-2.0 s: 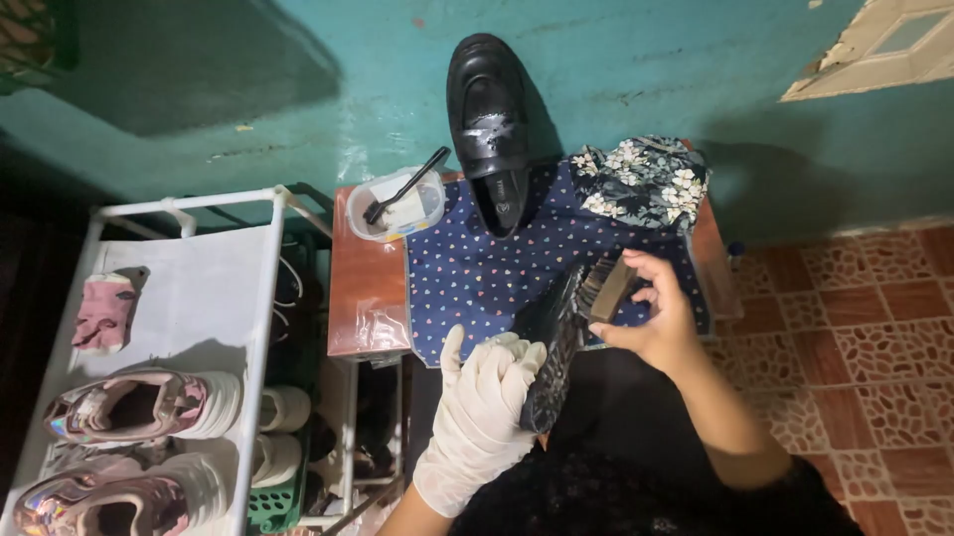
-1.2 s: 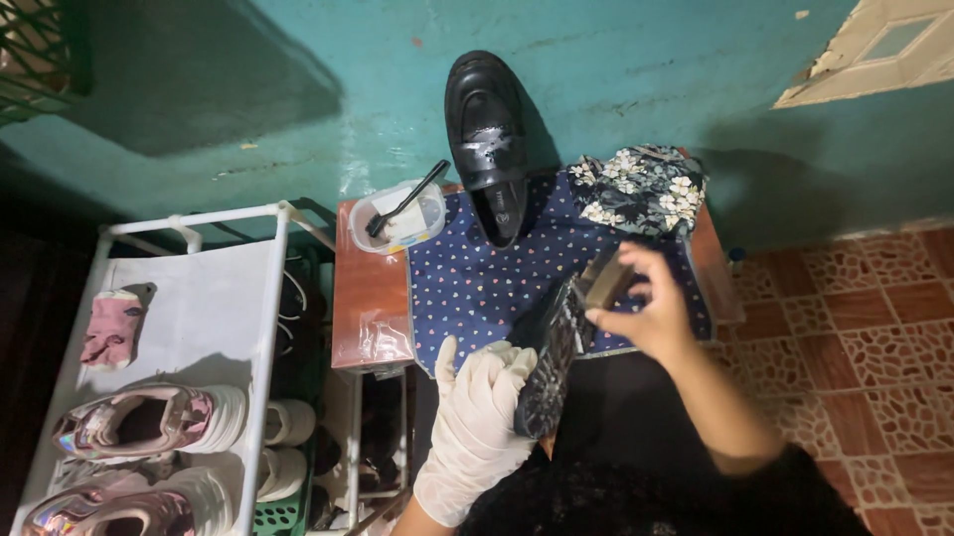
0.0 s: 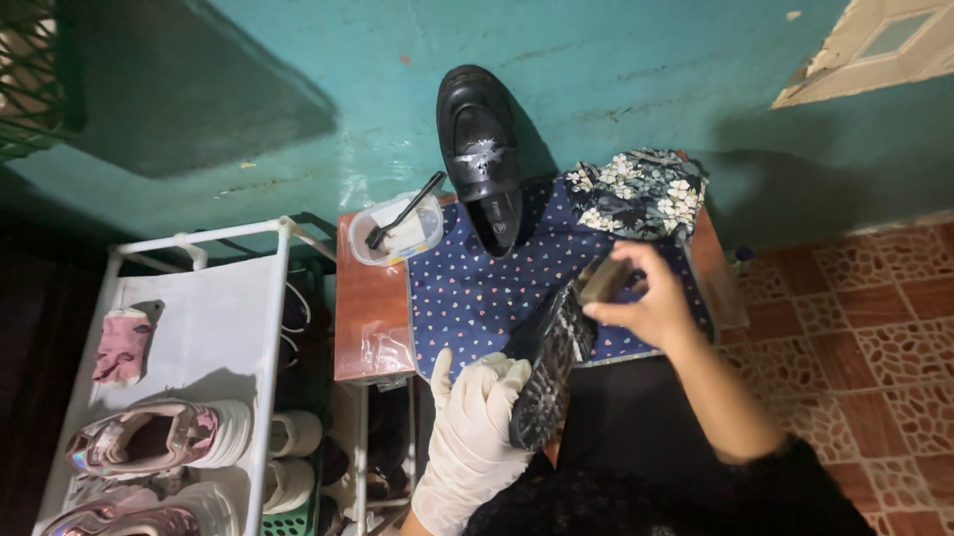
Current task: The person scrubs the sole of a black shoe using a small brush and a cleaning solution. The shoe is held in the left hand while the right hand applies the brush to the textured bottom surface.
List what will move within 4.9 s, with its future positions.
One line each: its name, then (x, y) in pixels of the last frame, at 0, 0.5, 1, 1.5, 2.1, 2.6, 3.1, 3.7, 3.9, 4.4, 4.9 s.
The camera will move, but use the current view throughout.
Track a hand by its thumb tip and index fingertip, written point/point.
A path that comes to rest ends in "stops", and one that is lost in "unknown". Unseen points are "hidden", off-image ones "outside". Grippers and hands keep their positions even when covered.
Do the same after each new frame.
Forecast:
wooden scrub brush: (601, 283) (599, 290) (604, 283) (605, 294) (610, 300) (604, 308) (600, 306) (588, 298) (583, 316) (579, 314) (571, 307)
left hand: (526, 405)/(522, 365) (523, 412)/(503, 370) (519, 417)/(502, 371) (513, 420)/(494, 370) (505, 425)/(493, 369) (507, 415)/(486, 371) (510, 421)/(489, 365) (527, 409)/(495, 358) (526, 407)/(500, 362) (536, 406)/(515, 357) (541, 431)/(539, 367)
right hand: (592, 309)/(612, 258) (588, 321)/(603, 270) (594, 313)/(611, 255) (598, 332)/(608, 265) (605, 340)/(614, 267) (603, 347)/(602, 284) (601, 344)/(600, 288) (571, 320)/(600, 266) (578, 351)/(606, 273) (568, 343)/(596, 270) (566, 328)/(590, 252)

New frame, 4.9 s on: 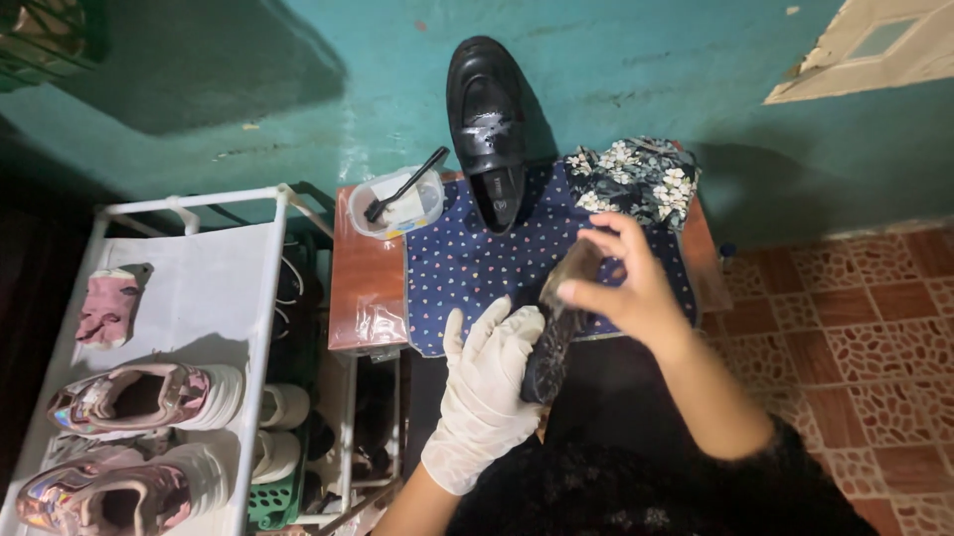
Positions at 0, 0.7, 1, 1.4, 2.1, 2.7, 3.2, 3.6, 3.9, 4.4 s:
black loafer: (549, 342) (558, 325) (560, 328) (551, 332) (552, 325) stops
wooden scrub brush: (571, 274) (602, 280) (601, 276) (597, 277) (612, 257) (608, 251) (601, 266) (611, 251) (622, 248) (612, 256)
left hand: (536, 393)/(539, 329) (547, 361)/(554, 327) (541, 378)/(557, 329) (539, 353)/(550, 334) (509, 363)/(549, 331) (532, 339)/(552, 334) (518, 351)/(554, 329) (524, 343)/(553, 332) (541, 348)/(560, 335) (517, 350)/(553, 335)
right hand: (566, 292)/(592, 223) (595, 309)/(620, 230) (585, 300)/(611, 223) (579, 308)/(593, 239) (588, 273)/(616, 219) (589, 269)/(614, 209) (585, 298)/(599, 237) (587, 270)/(612, 221) (602, 262)/(625, 221) (591, 276)/(617, 223)

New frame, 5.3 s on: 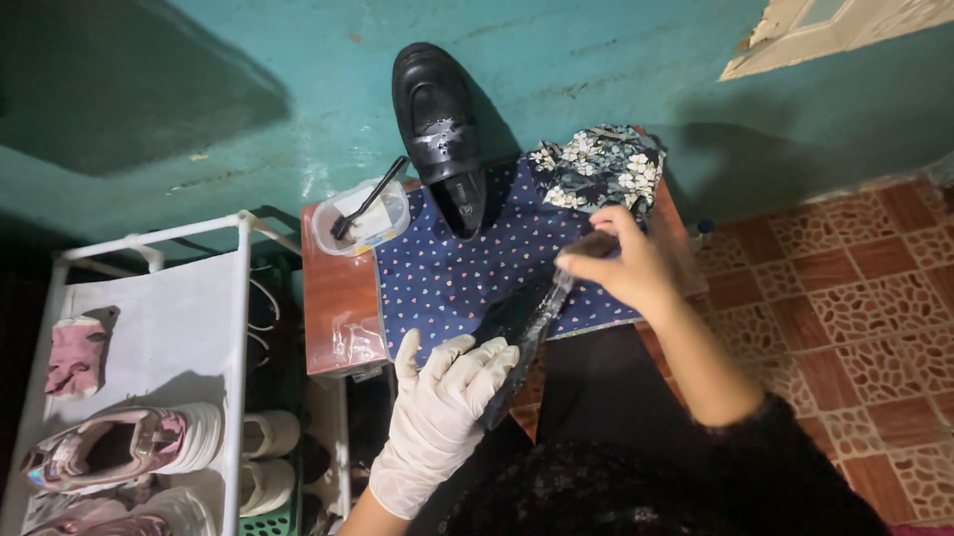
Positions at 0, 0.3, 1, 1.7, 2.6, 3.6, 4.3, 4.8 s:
black loafer: (520, 331) (520, 334) (516, 333) (518, 333) (522, 339) (551, 342) (552, 346) (555, 349)
wooden scrub brush: (587, 252) (582, 265) (585, 264) (581, 264) (565, 296) (595, 281) (578, 316) (587, 289)
left hand: (475, 364)/(512, 350) (487, 368)/(519, 354) (501, 364)/(513, 360) (481, 383)/(516, 358) (471, 384)/(514, 351) (519, 377)/(546, 346) (510, 384)/(544, 345) (527, 377)/(547, 341)
right hand: (561, 261)/(590, 223) (560, 288)/(582, 241) (585, 279)/(597, 222) (574, 272)/(583, 234) (551, 309)/(575, 291) (590, 286)/(608, 275) (572, 333)/(588, 316) (585, 296)/(598, 285)

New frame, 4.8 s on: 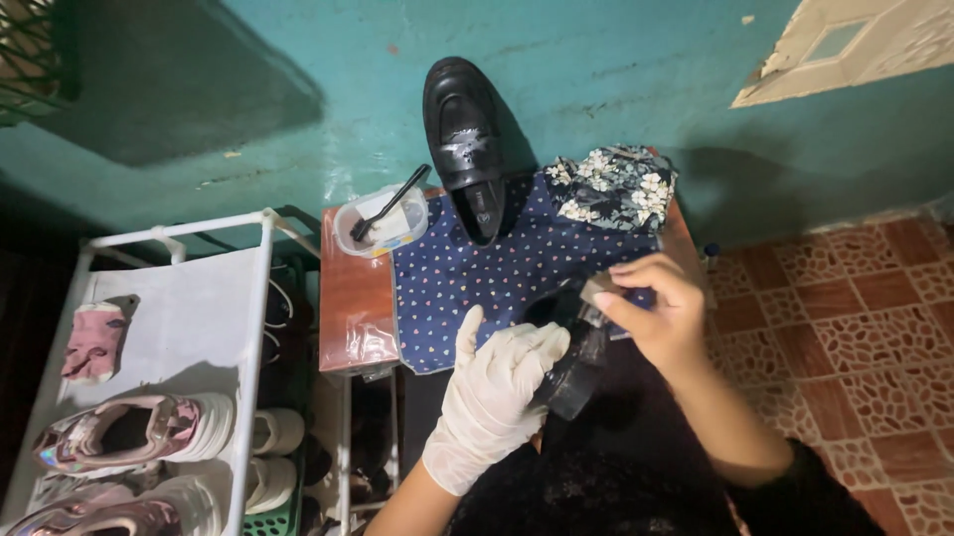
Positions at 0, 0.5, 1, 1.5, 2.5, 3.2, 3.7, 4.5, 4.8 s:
black loafer: (569, 344) (565, 332) (545, 324) (536, 323) (525, 320) (530, 322) (529, 319) (502, 318) (482, 319)
wooden scrub brush: (602, 289) (609, 340) (586, 277) (565, 294) (575, 292) (576, 303) (573, 277) (573, 292) (557, 294)
left hand: (540, 372)/(564, 334) (543, 367)/(544, 323) (530, 362)/(522, 306) (496, 387)/(519, 306) (522, 370)/(498, 306) (524, 379)/(499, 309) (522, 368)/(493, 306) (503, 362)/(459, 311) (485, 361)/(434, 317)
right hand: (599, 295)/(612, 285) (605, 373)/(628, 342) (583, 283)/(596, 279) (561, 309)/(584, 295) (570, 304)/(585, 290) (567, 315)/(588, 304) (570, 280)/(583, 281) (565, 302)/(587, 295) (550, 306)/(570, 299)

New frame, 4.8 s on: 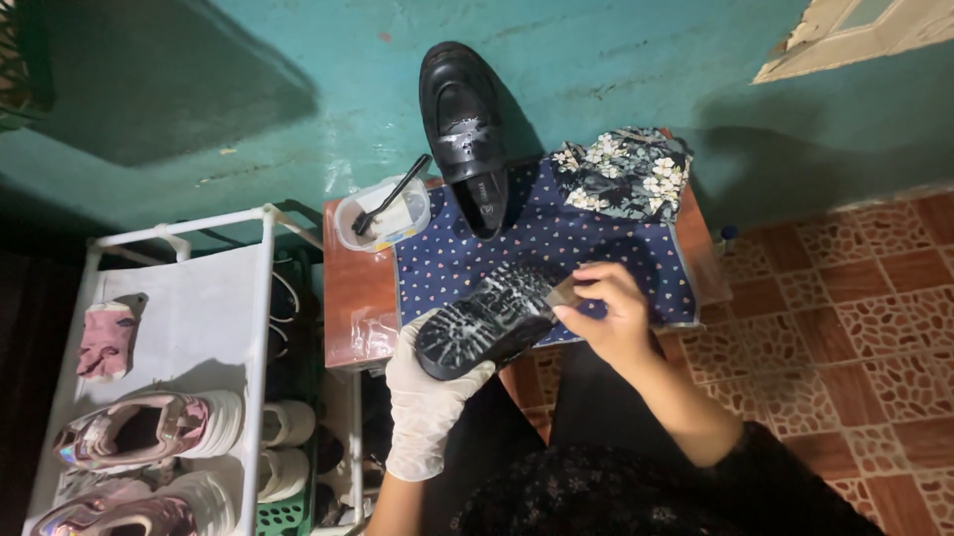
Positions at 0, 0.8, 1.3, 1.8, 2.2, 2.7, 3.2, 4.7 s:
black loafer: (486, 322) (499, 319) (501, 321) (504, 315) (499, 316) (507, 318) (500, 321) (530, 318)
wooden scrub brush: (565, 293) (584, 275) (568, 283) (602, 259) (570, 276) (593, 263) (558, 292) (562, 300)
left hand: (490, 365)/(437, 319) (509, 346)/(445, 317) (510, 345)/(450, 318) (505, 341)/(448, 315) (503, 336)/(447, 313) (517, 343)/(454, 317) (509, 345)/(451, 322) (539, 375)/(485, 290)
right hand: (558, 306)/(579, 299) (568, 284)/(590, 267) (559, 297)/(583, 285) (584, 265)/(616, 237) (553, 287)/(579, 265) (579, 271)/(591, 252) (544, 307)/(565, 287) (567, 322)/(585, 296)

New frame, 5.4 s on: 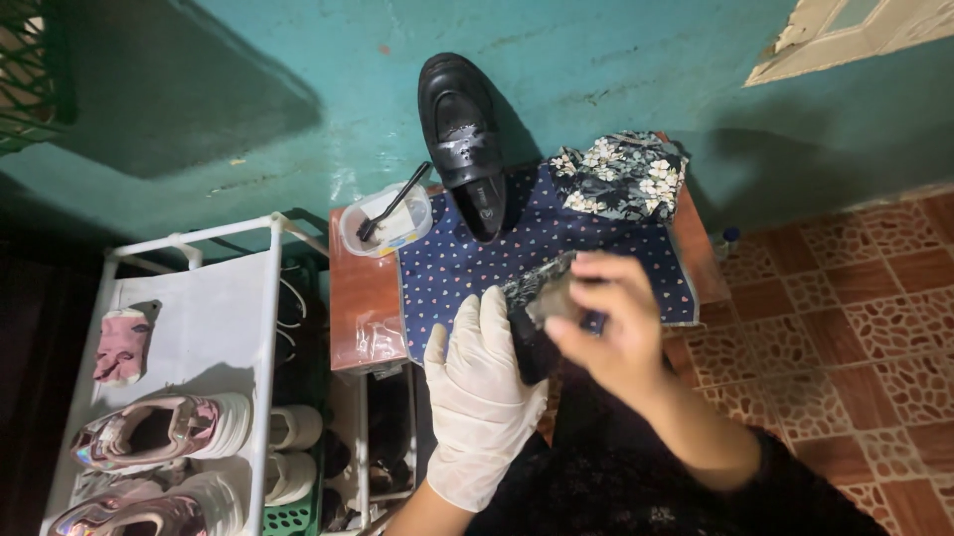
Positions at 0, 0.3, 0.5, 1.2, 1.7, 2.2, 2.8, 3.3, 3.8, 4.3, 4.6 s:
black loafer: (534, 320) (540, 321) (541, 319) (536, 318) (523, 318) (493, 326) (480, 330) (487, 325) (499, 327) (500, 329) (493, 322)
wooden scrub brush: (556, 301) (562, 296) (556, 309) (573, 319) (569, 287) (570, 254) (546, 274) (559, 260) (565, 271) (555, 295) (576, 270)
left hand: (540, 355)/(490, 293) (551, 382)/(498, 293) (549, 374)/(503, 297) (545, 375)/(489, 295) (520, 368)/(465, 297) (477, 380)/(423, 323) (471, 386)/(417, 326) (480, 379)/(424, 323) (482, 379)/(441, 328) (486, 381)/(450, 327) (486, 378)/(431, 294)
right hand: (550, 320)/(574, 297) (562, 303)/(581, 286) (550, 332)/(572, 303) (564, 344)/(589, 321) (561, 298)/(575, 279) (557, 263)/(573, 251) (536, 283)/(546, 265) (545, 272)/(561, 241) (556, 276)/(570, 261) (546, 310)/(558, 285) (563, 280)/(579, 260)

